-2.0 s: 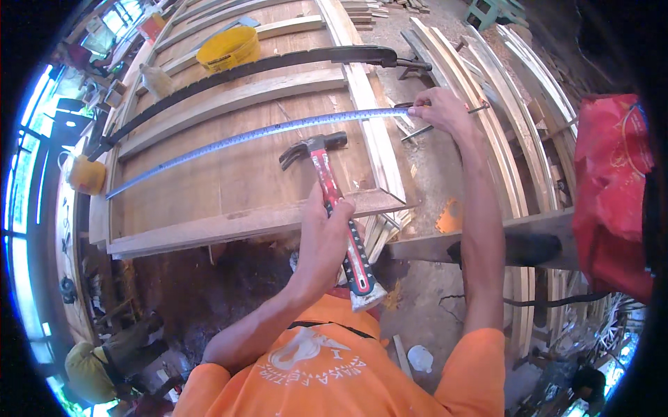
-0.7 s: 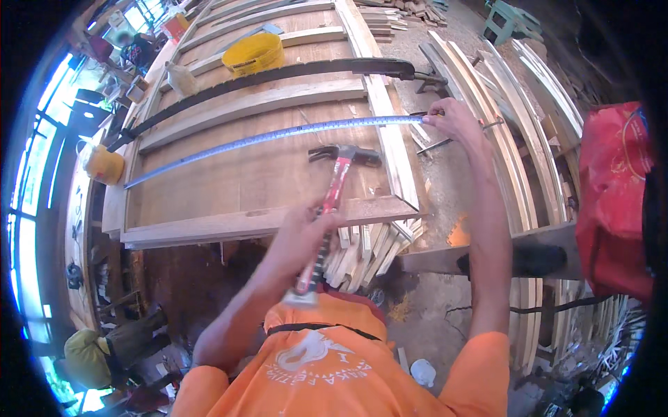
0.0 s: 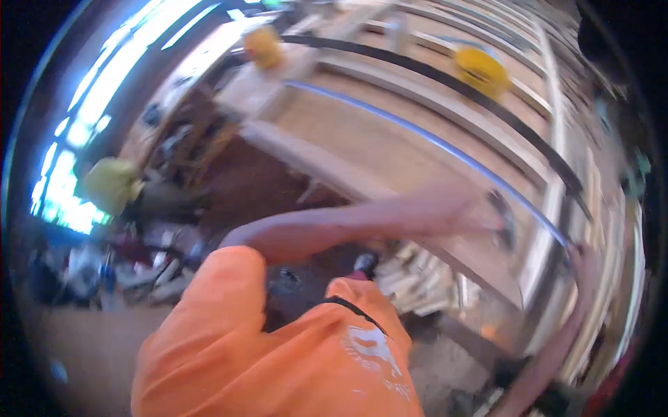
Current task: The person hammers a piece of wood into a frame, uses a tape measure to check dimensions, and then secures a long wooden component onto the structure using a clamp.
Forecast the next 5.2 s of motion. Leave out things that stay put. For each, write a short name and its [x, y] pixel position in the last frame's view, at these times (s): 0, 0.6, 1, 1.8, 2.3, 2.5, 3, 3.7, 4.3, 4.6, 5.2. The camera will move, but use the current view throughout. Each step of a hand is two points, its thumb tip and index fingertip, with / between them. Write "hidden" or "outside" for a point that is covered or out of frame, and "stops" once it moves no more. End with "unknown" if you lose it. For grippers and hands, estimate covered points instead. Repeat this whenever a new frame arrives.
red-handled claw hammer: [482, 222] [446, 220] [446, 220] [446, 220] [453, 219] [477, 219] [486, 277] [537, 355] [536, 314] [529, 317] [531, 319]
black and orange tape measure: [574, 252] [575, 254] [572, 255] [570, 258] [575, 267] [569, 275] [572, 271] [575, 251] stops
left hand: [461, 222]/[464, 207] [587, 219]/[579, 207] [565, 248]/[569, 246] [561, 254]/[570, 254] [561, 264]/[572, 271] [562, 272]/[569, 278] [562, 265]/[573, 272] [568, 247]/[579, 249] [567, 247]/[577, 253] [568, 247]/[578, 253] [567, 244]/[578, 247]
right hand: [570, 243]/[573, 243] [567, 246]/[572, 243] [568, 248]/[571, 242] [578, 250]/[576, 248] [449, 212]/[451, 212] [442, 208]/[449, 217] [503, 249]/[497, 247] [551, 351]/[545, 334] [561, 295]/[546, 289] [553, 295]/[538, 291] [555, 294]/[539, 291]

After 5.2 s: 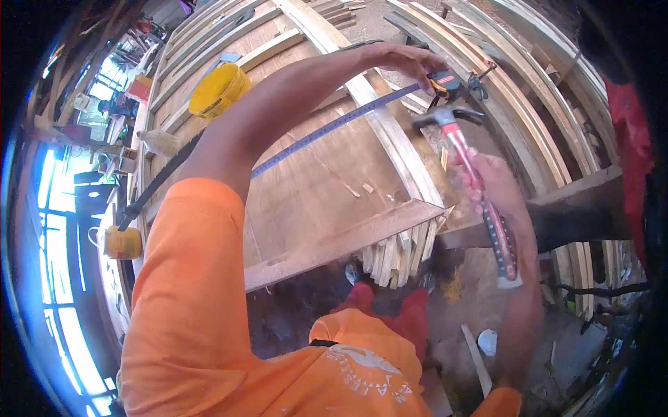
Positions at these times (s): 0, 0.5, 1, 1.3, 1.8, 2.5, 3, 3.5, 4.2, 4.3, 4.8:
red-handled claw hammer: [479, 190] [478, 189] [475, 186] [469, 192] [470, 188] [499, 219] [384, 209] [306, 226] [300, 228] stops
black and orange tape measure: [445, 83] [444, 83] [443, 84] [444, 84] [445, 85] [447, 83] [449, 85] [453, 84] [455, 84] [455, 84] [461, 95]
long black bar clamp: [188, 150] [188, 150] [188, 150] [188, 150] [188, 150] [188, 150] [188, 150] [188, 150] [188, 150] [188, 150] [222, 84]
right hand: [469, 147]/[455, 164] [466, 150]/[452, 165] [466, 147]/[451, 164] [463, 148]/[451, 166] [462, 148]/[450, 168] [495, 174]/[477, 193] [412, 255]/[408, 213] [281, 238]/[279, 231] outside [470, 2]/[464, 4] [414, 51]/[407, 46]

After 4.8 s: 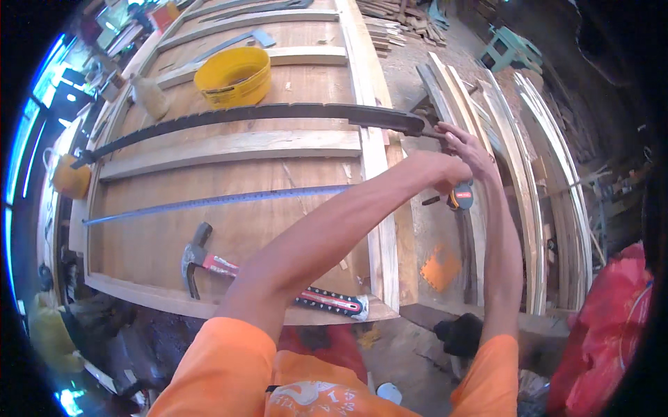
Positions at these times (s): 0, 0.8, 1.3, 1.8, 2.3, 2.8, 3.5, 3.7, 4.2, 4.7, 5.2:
black and orange tape measure: [460, 196] [462, 193] [460, 195] [459, 195] [459, 193] [457, 194] [455, 194] [450, 193] [448, 195] [428, 171] [419, 186]
long black bar clamp: [261, 112] [267, 109] [270, 109] [278, 109] [275, 110] [272, 110] [257, 113] [255, 114] [262, 115] [223, 122] [206, 122]
left hand: [437, 194]/[453, 185] [445, 196]/[452, 189] [438, 195]/[454, 186] [436, 194]/[453, 185] [434, 192]/[450, 184] [433, 192]/[445, 181] [435, 192]/[453, 182] [430, 196]/[450, 183] [426, 188]/[444, 171] [414, 160]/[418, 151] [414, 154]/[418, 142]
right hand: [443, 136]/[436, 124] [450, 128]/[448, 142] [466, 145]/[460, 131] [459, 102]/[456, 114] [442, 118]/[428, 120] [448, 160]/[439, 144] [453, 150]/[457, 161] [452, 164]/[456, 134] [449, 170]/[457, 130] [455, 168]/[457, 127] [460, 169]/[458, 128]

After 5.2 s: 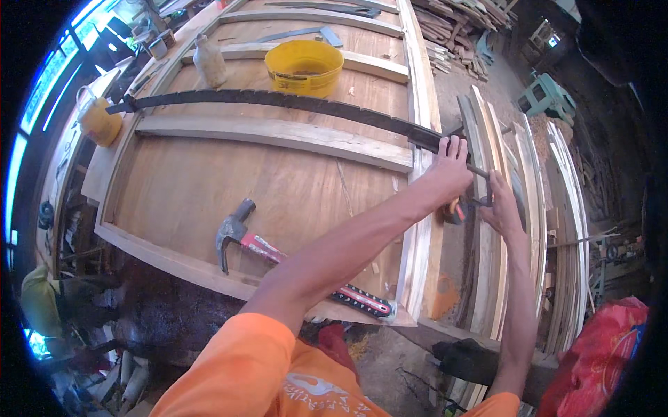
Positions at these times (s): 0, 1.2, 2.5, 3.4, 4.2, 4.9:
black and orange tape measure: [453, 212] [405, 190] [298, 204] stops
long black bar clamp: [303, 103] [289, 93] [322, 108] [331, 109] [336, 111] [315, 106]
left hand: [452, 182]/[457, 172] [392, 170]/[389, 167] [380, 123]/[374, 117] [379, 126]/[371, 114] [367, 164]/[381, 111] [376, 164]/[388, 114]
right hand: [487, 204]/[493, 167] [479, 195]/[488, 181] [494, 186]/[497, 174] [497, 157]/[472, 144] [481, 171]/[476, 153] [504, 150]/[505, 173]

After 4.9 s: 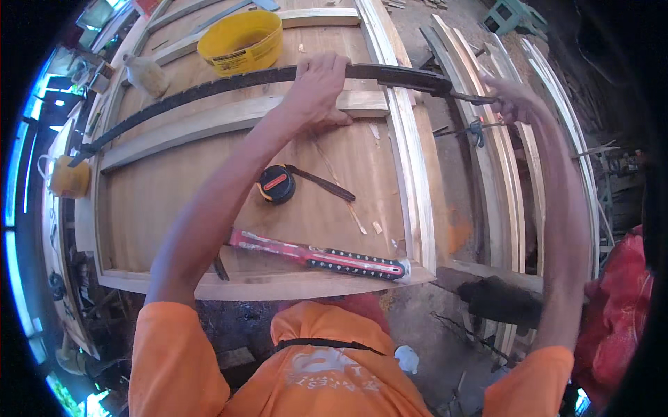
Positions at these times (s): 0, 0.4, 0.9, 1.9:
right hand: [485, 71]/[492, 96] [492, 89]/[485, 85] [449, 67]/[442, 79] [477, 89]/[454, 88]

